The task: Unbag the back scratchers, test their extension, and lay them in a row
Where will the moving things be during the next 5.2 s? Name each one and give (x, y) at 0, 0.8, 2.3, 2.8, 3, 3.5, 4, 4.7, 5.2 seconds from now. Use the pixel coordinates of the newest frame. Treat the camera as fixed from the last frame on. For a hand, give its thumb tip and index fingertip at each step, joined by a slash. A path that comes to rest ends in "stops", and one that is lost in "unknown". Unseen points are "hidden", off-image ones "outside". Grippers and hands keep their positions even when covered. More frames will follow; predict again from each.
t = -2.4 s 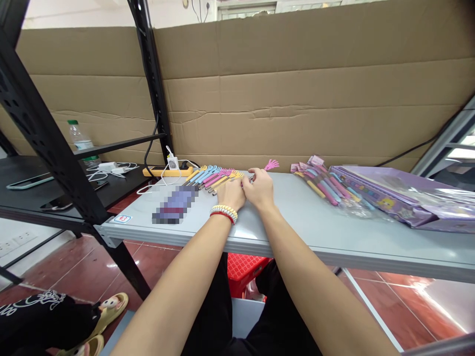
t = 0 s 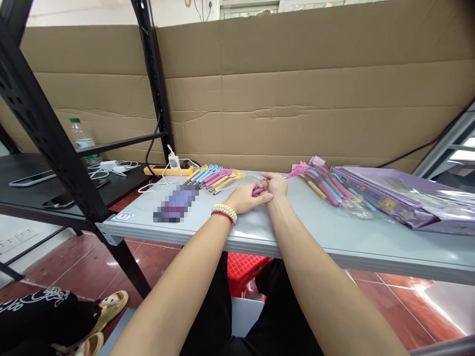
pink telescopic back scratcher: (279, 182) (278, 182) (285, 183) (302, 169) (299, 173) (295, 176) (299, 173) (297, 168) (303, 169)
left hand: (271, 195)/(261, 198) (274, 197)/(256, 201) (268, 194)/(245, 198) (272, 192)/(258, 190) (272, 189)/(255, 198) (271, 188)/(251, 199) (271, 190)/(258, 191) stops
right hand: (260, 172)/(275, 180) (261, 175)/(275, 180) (283, 172)/(290, 178) (264, 164)/(275, 181) (262, 167)/(275, 181) (263, 175)/(276, 180) (264, 170)/(277, 180) (258, 170)/(271, 178) (274, 159)/(273, 183)

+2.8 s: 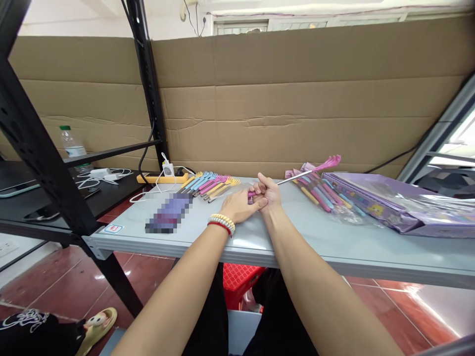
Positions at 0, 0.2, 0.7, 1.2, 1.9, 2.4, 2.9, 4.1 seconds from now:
left hand: (266, 200)/(253, 198) (266, 197)/(250, 206) (265, 195)/(246, 207) (265, 198)/(252, 199) (268, 199)/(251, 195) (267, 197)/(250, 197) (267, 196)/(250, 199) (267, 197)/(253, 209)
right hand: (258, 172)/(269, 189) (256, 175)/(269, 189) (257, 182)/(270, 187) (258, 178)/(271, 188) (252, 178)/(265, 185) (267, 167)/(267, 190) (264, 175)/(269, 190) (258, 178)/(269, 191)

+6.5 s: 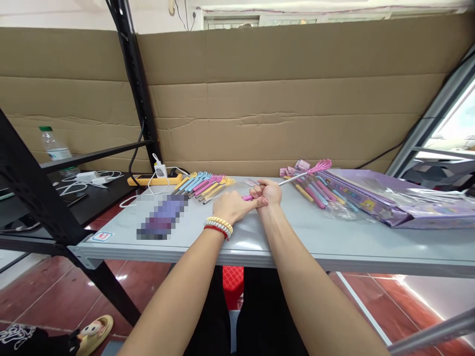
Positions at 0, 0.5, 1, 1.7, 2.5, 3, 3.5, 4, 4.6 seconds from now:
pink telescopic back scratcher: (288, 181) (366, 166) (324, 180) (284, 193) (278, 192) (275, 177) (257, 186) (258, 190) (252, 192)
pink handle grip: (247, 199) (193, 206) (235, 175) (235, 198) stops
left hand: (265, 201)/(241, 209) (199, 206)/(193, 230) (235, 182)/(234, 181) (230, 199)/(228, 198) (241, 193)/(234, 198) (239, 191)/(238, 199) (226, 188)/(223, 190) (233, 191)/(226, 196) (235, 201)/(235, 203)
right hand: (257, 180)/(271, 187) (341, 156)/(353, 172) unknown

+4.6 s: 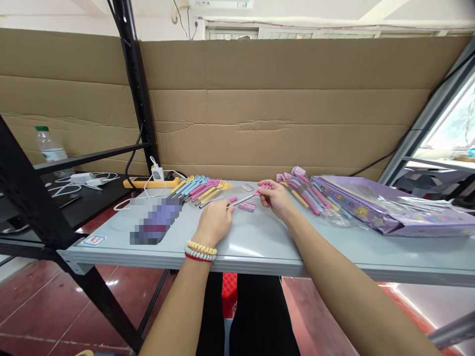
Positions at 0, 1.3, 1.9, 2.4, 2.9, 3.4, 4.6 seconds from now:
pink telescopic back scratcher: (249, 197) (250, 200) (249, 199) (249, 201) (249, 199) (250, 197) (270, 185)
left hand: (232, 205)/(231, 207) (239, 202)/(233, 202) (237, 201)/(228, 204) (238, 201)/(228, 204) (237, 199)/(227, 205) (236, 198)/(230, 202) (222, 201)/(222, 199)
right hand: (257, 189)/(260, 185) (259, 193)/(265, 204) (250, 199)/(258, 201) (251, 201)/(259, 204) (249, 201)/(264, 198) (258, 192)/(266, 189) (269, 177)/(269, 182)

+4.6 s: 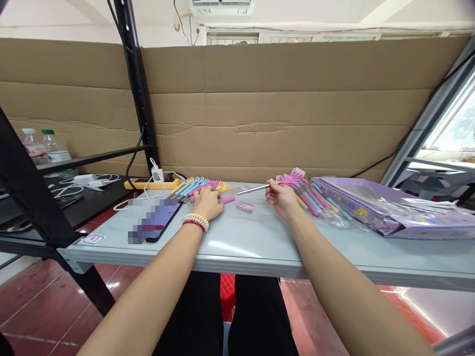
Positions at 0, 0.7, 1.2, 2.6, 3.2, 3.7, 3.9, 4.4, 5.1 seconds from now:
pink telescopic back scratcher: (268, 186) (267, 188) (266, 189) (254, 203) (275, 192) (259, 203) (258, 202) (270, 199) (270, 196)
clear plastic sleeve: (237, 189) (237, 189) (237, 189) (225, 193) (241, 185) (214, 289) (206, 281) (226, 272) (230, 278)
small pink label card: (246, 188) (246, 188) (246, 188) (234, 216) (263, 196) (250, 213) (248, 211) (236, 197) (237, 203)
left hand: (220, 203)/(221, 201) (218, 203)/(219, 205) (222, 201)/(221, 200) (212, 177)/(213, 176) (213, 178)/(218, 184) (244, 203)/(241, 204) (247, 214)/(244, 204) (230, 198)/(233, 192) (233, 196)/(233, 202)
right hand: (267, 179)/(267, 184) (265, 179)/(266, 186) (265, 179)/(266, 187) (240, 214)/(250, 202) (262, 195)/(272, 188) (255, 217)/(255, 202) (249, 214)/(254, 201) (265, 199)/(269, 201) (242, 209)/(244, 207)

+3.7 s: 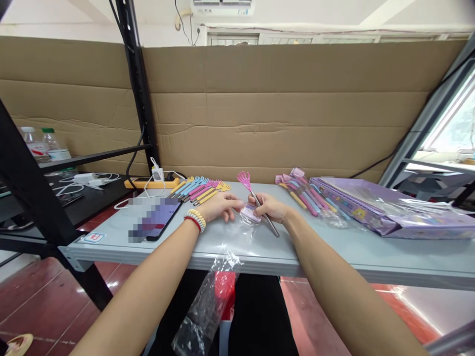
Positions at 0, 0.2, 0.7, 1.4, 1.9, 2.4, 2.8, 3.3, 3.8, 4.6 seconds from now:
pink telescopic back scratcher: (258, 203) (257, 202) (270, 199) stops
clear plastic sleeve: (214, 287) (206, 279) (226, 270) (230, 277) (222, 284) (224, 277) (220, 271) (237, 256) (244, 248) (243, 249)
small pink label card: (249, 213) (248, 211) (235, 196) (236, 203) (238, 210) (240, 204) (241, 205) (254, 189) (244, 202) (241, 205)
left hand: (244, 202)/(240, 204) (246, 213)/(244, 203) (230, 197)/(233, 192) (233, 195)/(232, 201) (238, 202)/(238, 188) (236, 208)/(239, 194) (238, 210)/(240, 195) (226, 194)/(225, 182) (218, 189)/(216, 179) (220, 189)/(217, 180)
right hand: (255, 216)/(255, 202) (248, 213)/(254, 200) (265, 199)/(268, 201) (242, 208)/(244, 206) (242, 206)/(240, 205) (243, 205)/(247, 206) (244, 204)/(246, 207) (257, 190)/(257, 189) (248, 198)/(247, 199) (242, 210)/(245, 198)

